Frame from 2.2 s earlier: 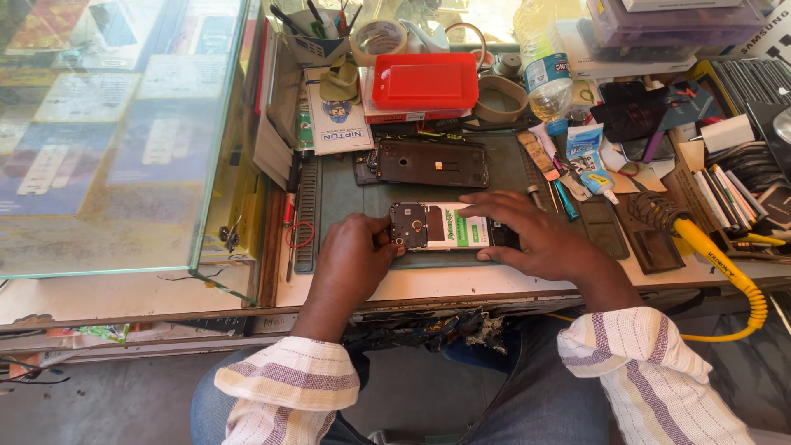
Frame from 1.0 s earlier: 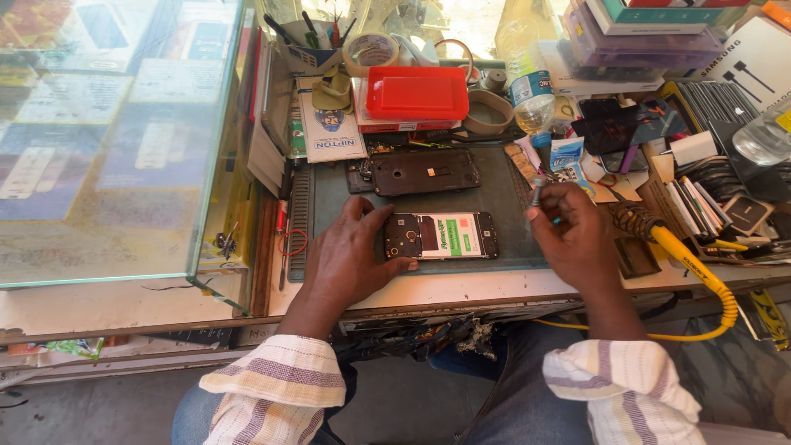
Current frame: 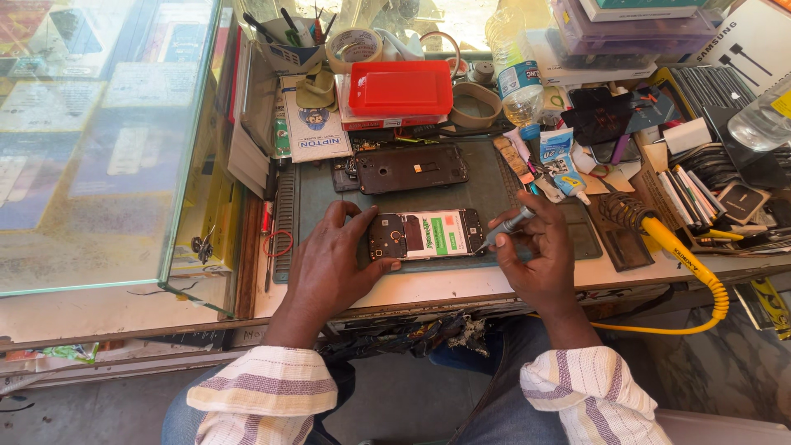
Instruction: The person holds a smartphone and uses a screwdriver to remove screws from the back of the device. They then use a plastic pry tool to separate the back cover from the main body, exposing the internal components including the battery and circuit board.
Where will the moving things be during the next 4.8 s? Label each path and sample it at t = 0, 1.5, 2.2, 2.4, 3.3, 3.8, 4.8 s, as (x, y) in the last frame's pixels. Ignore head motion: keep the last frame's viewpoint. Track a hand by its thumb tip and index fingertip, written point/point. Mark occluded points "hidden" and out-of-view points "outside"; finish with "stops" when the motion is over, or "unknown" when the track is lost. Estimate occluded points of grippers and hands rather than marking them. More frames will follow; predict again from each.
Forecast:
grey precision screwdriver: (507, 227) (493, 229) (492, 230) (493, 230) (493, 229) (495, 226) (487, 153)
right hand: (499, 237)/(521, 194) (498, 231)/(505, 192) (497, 232)/(508, 193) (499, 233)/(508, 198) (507, 235)/(509, 190) (504, 230)/(515, 189) (489, 145)/(496, 135)

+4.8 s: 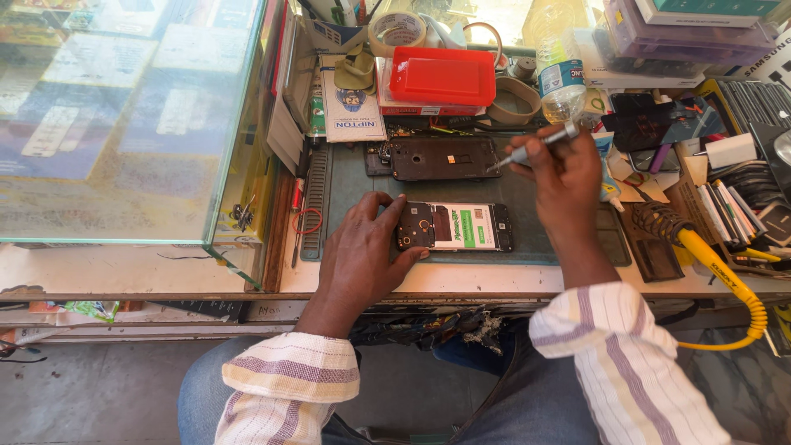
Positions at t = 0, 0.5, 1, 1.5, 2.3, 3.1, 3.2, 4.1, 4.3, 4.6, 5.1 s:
grey precision screwdriver: (531, 148) (516, 140) (554, 214) (540, 224) (542, 221) (544, 218) (547, 216) (546, 210) (536, 216) (522, 227) (526, 208)
opened smartphone with exposed battery: (455, 226) (456, 225) (456, 224) (455, 224) (457, 223) (457, 223) (458, 223) (457, 221) (449, 222) (435, 230) (434, 214)
left hand: (423, 253)/(398, 196) (423, 252)/(400, 195) (422, 250)/(400, 196) (423, 251)/(401, 195) (423, 250)/(401, 194) (423, 250)/(402, 193) (423, 250)/(402, 193) (420, 247)/(402, 191) (411, 250)/(399, 191) (404, 255)/(392, 196) (399, 244)/(384, 185)
right hand: (534, 141)/(541, 131) (520, 127)/(522, 125) (538, 221)/(579, 177) (521, 231)/(550, 188) (521, 228)/(549, 188) (525, 224)/(554, 184) (533, 224)/(555, 182) (532, 221)/(549, 180) (523, 227)/(540, 186) (502, 241)/(526, 197) (514, 227)/(537, 178)

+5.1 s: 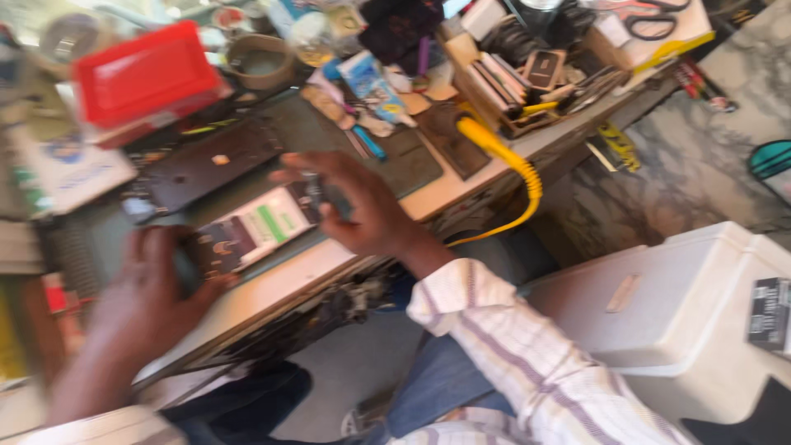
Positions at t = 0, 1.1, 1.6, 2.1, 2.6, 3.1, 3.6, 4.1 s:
grey precision screwdriver: (314, 192) (340, 190) (347, 184) (332, 143) (286, 109) (332, 171) (336, 175) (336, 182)
opened smartphone with exposed battery: (256, 230) (270, 236) stops
left hand: (231, 281)/(180, 230) (248, 286)/(197, 233) stops
right hand: (319, 213)/(299, 160) (333, 208)/(327, 158) (344, 203)/(346, 137) (321, 161)/(323, 113) (273, 118)/(278, 109) (322, 185)/(324, 132) (325, 190)/(325, 144) (325, 195)/(323, 155)

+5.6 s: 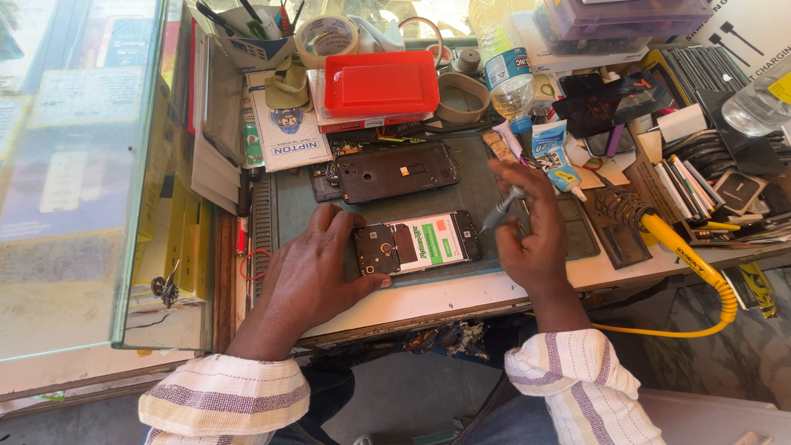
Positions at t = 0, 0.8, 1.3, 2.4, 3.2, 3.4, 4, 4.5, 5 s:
grey precision screwdriver: (498, 211) (499, 211) (500, 205) (465, 132) (491, 211) (489, 212) (489, 212) (488, 210) (488, 206)
right hand: (506, 217)/(508, 172) (514, 217)/(509, 167) (492, 211)/(509, 167) (450, 133)/(463, 126) (471, 223)/(492, 177) (468, 222)/(490, 179) (472, 222)/(486, 183) (481, 218)/(487, 178) (481, 213)/(488, 170)

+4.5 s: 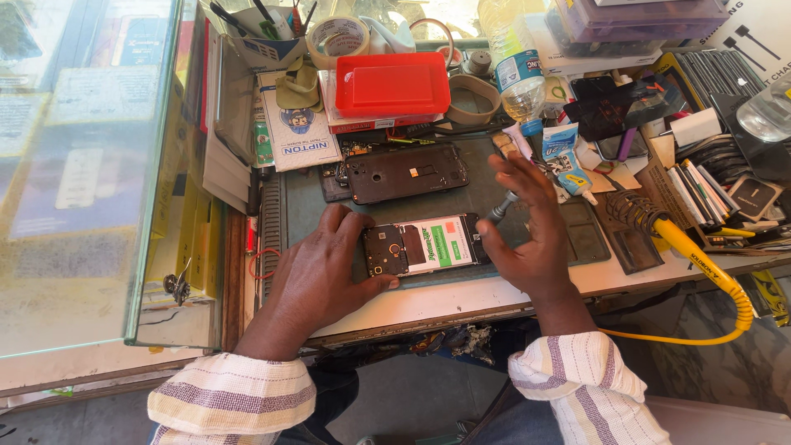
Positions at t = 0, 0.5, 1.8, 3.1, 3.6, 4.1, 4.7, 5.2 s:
grey precision screwdriver: (498, 213) (498, 208) (497, 207) (496, 206) (512, 157) (478, 136) (511, 195) (508, 200)
right hand: (491, 221)/(498, 180) (491, 216)/(499, 172) (495, 217)/(501, 165) (483, 220)/(512, 158) (495, 166)/(509, 145) (466, 139)/(478, 128) (494, 203)/(527, 154) (486, 210)/(514, 164)

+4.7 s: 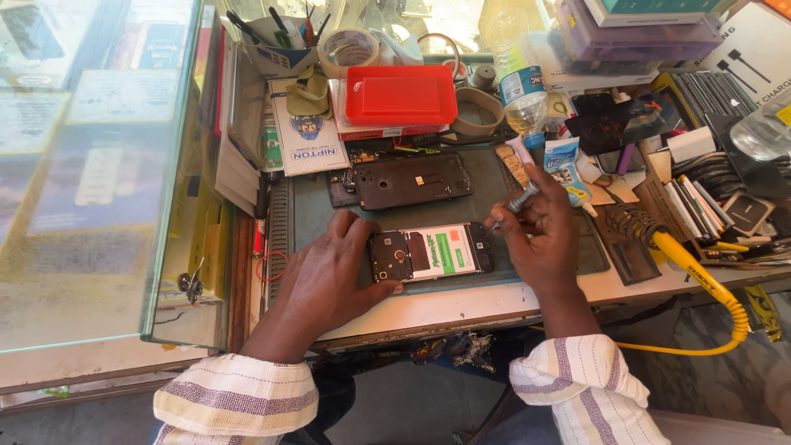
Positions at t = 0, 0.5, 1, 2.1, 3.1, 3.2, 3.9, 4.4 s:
right hand: (499, 212)/(532, 166) (491, 219)/(520, 175) (484, 218)/(523, 183) (501, 218)/(517, 182) (516, 222)/(520, 173) (509, 220)/(521, 175) (518, 219)/(521, 170) (516, 220)/(521, 169)

